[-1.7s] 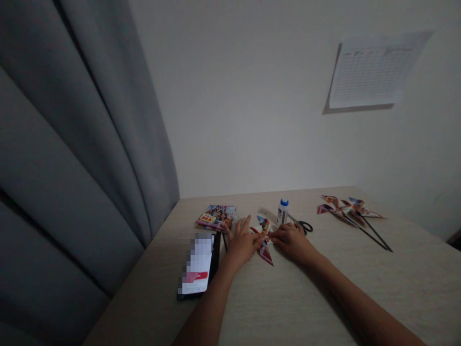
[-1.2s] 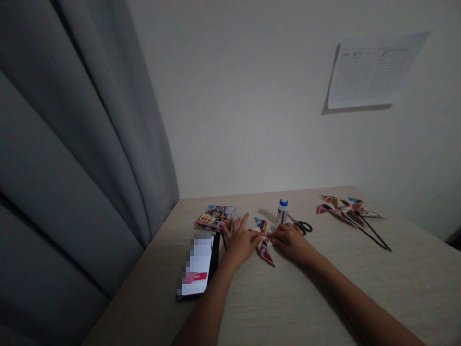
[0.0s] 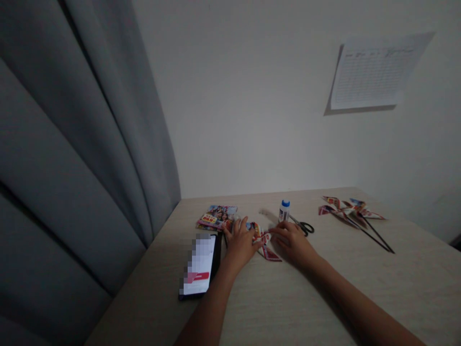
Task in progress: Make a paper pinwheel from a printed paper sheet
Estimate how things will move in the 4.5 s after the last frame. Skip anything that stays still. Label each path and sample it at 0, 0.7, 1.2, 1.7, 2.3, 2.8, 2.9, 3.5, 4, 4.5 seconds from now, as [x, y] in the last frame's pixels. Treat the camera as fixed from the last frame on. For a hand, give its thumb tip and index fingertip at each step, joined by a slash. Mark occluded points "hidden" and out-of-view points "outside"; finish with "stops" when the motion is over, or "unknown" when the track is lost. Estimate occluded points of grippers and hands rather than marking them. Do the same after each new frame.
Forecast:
printed paper pinwheel: [264, 240] [257, 241] [258, 241] [259, 241] [258, 241] [257, 240] [257, 240] [259, 238] [254, 236] [254, 235]
left hand: [262, 241]/[257, 236] [259, 245]/[259, 241] [258, 248]/[257, 242] [258, 248]/[259, 242] [252, 243]/[255, 237] [253, 241]/[255, 237] [253, 241]/[255, 237] [256, 242]/[257, 237] [248, 236]/[249, 233] [248, 237]/[249, 234]
right hand: [276, 238]/[269, 232] [272, 239]/[263, 233] [267, 243]/[262, 238] [268, 242]/[261, 238] [273, 236]/[266, 229] [287, 222]/[279, 213] [287, 221]/[279, 212] [284, 220]/[276, 213] [269, 219]/[266, 218] [268, 217]/[266, 218]

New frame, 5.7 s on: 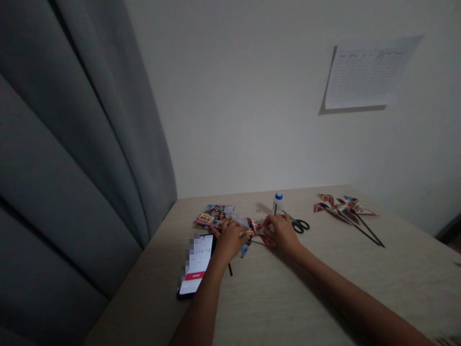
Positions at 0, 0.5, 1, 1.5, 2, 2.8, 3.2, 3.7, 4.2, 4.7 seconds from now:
right hand: [266, 226]/[266, 226] [265, 226]/[264, 226] [271, 226]/[266, 225] [279, 237]/[275, 237] [279, 236]/[274, 237] [266, 232]/[263, 232] [264, 233]/[263, 235] stops

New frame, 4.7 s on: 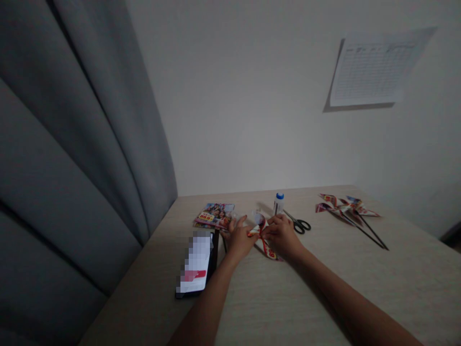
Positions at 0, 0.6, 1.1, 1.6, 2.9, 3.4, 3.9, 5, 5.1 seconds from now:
thin black stick: [224, 244] [224, 244] [224, 244] [224, 244] [224, 244] [224, 244] [224, 244] [224, 244] [227, 254]
left hand: [257, 235]/[257, 232] [259, 238]/[257, 234] [260, 236]/[257, 232] [260, 238]/[257, 232] [258, 238]/[257, 236] [258, 235]/[256, 231] [254, 236]/[252, 230] [226, 245]/[229, 237] [223, 246]/[227, 238]
right hand: [265, 234]/[262, 236] [265, 235]/[265, 232] [265, 235]/[264, 223] [264, 237]/[264, 230] [263, 237]/[265, 237] [264, 235]/[264, 232] unknown

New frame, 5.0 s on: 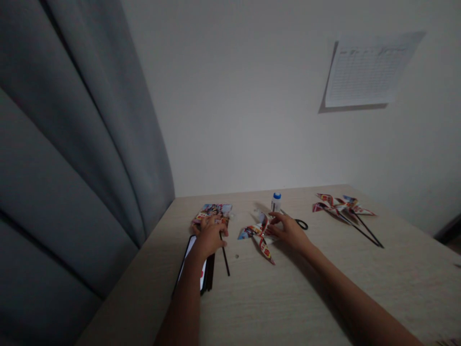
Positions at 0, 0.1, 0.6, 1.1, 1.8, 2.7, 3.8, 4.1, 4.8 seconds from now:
thin black stick: [225, 255] [225, 255] [228, 264] [230, 267] [228, 264] [225, 276] [235, 238] [236, 235] [251, 229]
left hand: [224, 246]/[226, 237] [221, 247]/[224, 239] [224, 259]/[225, 240] [227, 248]/[225, 238] [235, 239]/[236, 232] [252, 233]/[250, 229] [229, 240]/[231, 233] [231, 240]/[233, 235] [248, 231]/[251, 231]
right hand: [271, 226]/[268, 216] [271, 226]/[269, 216] [271, 227]/[268, 219] [270, 228]/[267, 221] [265, 234]/[263, 222] [264, 234]/[264, 231] [266, 233]/[266, 233] [267, 234]/[266, 236] [268, 232]/[265, 232]

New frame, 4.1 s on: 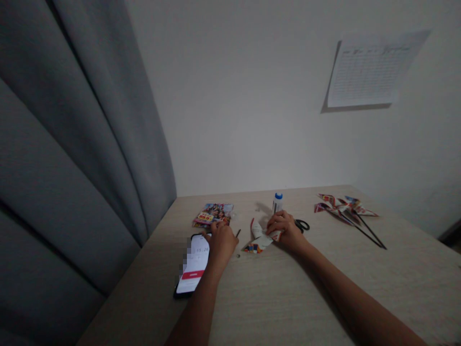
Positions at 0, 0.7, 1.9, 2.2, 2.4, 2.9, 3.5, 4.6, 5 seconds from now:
printed paper pinwheel: [262, 238] [261, 235] [261, 236] [261, 236] [261, 235] [262, 233] [268, 232] [264, 240] [264, 240]
thin black stick: [238, 235] [254, 229] [256, 233] [256, 232] [256, 232] [256, 231] [247, 232] [247, 237] [246, 238]
left hand: [233, 239]/[234, 234] [249, 231]/[252, 231] [253, 234]/[255, 235] [252, 233]/[255, 234] [252, 233]/[255, 233] [252, 232]/[255, 232] [249, 234]/[258, 230] [247, 242]/[253, 237] [248, 242]/[252, 237]

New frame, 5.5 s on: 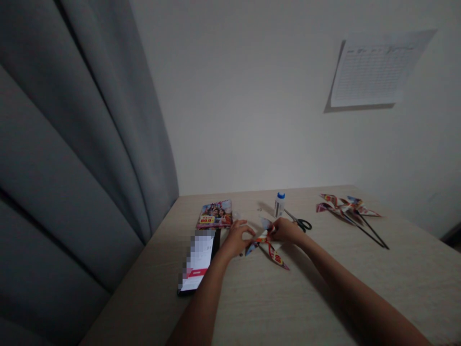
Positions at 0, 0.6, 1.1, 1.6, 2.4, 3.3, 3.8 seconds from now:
printed paper pinwheel: [266, 240] [266, 242] [266, 241] [267, 241] [272, 235] [274, 226] [269, 218]
thin black stick: [248, 238] [248, 240] [248, 239] [248, 239] [246, 235] [248, 234] [250, 229]
left hand: [252, 242]/[254, 236] [253, 243]/[254, 236] [253, 242]/[255, 236] [253, 242]/[254, 236] [245, 240]/[245, 237] [245, 235]/[247, 235] [244, 235]/[244, 233]
right hand: [270, 240]/[271, 236] [271, 238]/[271, 237] [272, 236]/[271, 236] [271, 234]/[270, 236] [274, 234]/[273, 231] [274, 224]/[277, 223] [272, 216]/[277, 220]

